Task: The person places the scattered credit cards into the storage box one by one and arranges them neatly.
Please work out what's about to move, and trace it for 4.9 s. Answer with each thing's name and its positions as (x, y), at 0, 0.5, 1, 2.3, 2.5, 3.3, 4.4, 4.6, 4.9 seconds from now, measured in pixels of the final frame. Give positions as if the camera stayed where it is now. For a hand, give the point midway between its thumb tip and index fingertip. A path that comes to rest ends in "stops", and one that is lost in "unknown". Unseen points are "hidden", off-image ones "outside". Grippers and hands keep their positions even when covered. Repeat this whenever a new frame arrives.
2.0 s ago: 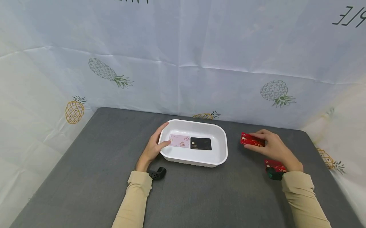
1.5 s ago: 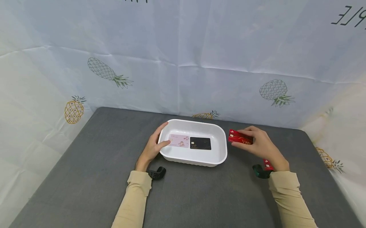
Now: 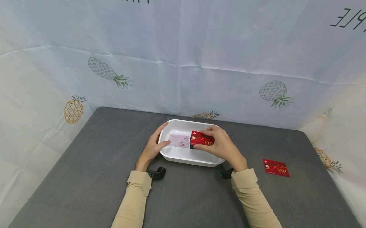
red VIP card: (202, 139) (190, 141) (181, 147) (176, 151) stops
right hand: (198, 141) (185, 143) (176, 149) (172, 153) (172, 152) (171, 147) (175, 145) (180, 145) (186, 144)

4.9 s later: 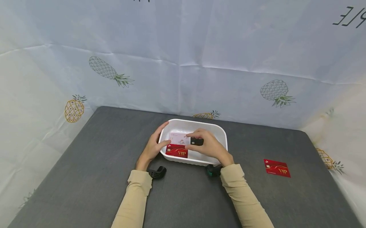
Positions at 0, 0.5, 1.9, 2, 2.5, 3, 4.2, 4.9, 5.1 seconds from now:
right hand: (186, 144) (197, 142) (233, 145) (237, 146) (259, 156) (271, 165) (274, 169) (273, 167) (270, 166)

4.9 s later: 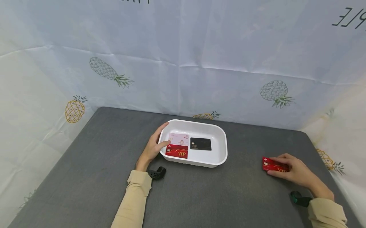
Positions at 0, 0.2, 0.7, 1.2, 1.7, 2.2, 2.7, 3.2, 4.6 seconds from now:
red VIP card: (275, 165) (273, 164) (265, 158) (255, 152) (245, 150) (232, 145) (215, 141) (201, 140) (199, 153)
right hand: (272, 168) (270, 167) (262, 161) (252, 156) (242, 153) (230, 148) (213, 144) (199, 142) (195, 155)

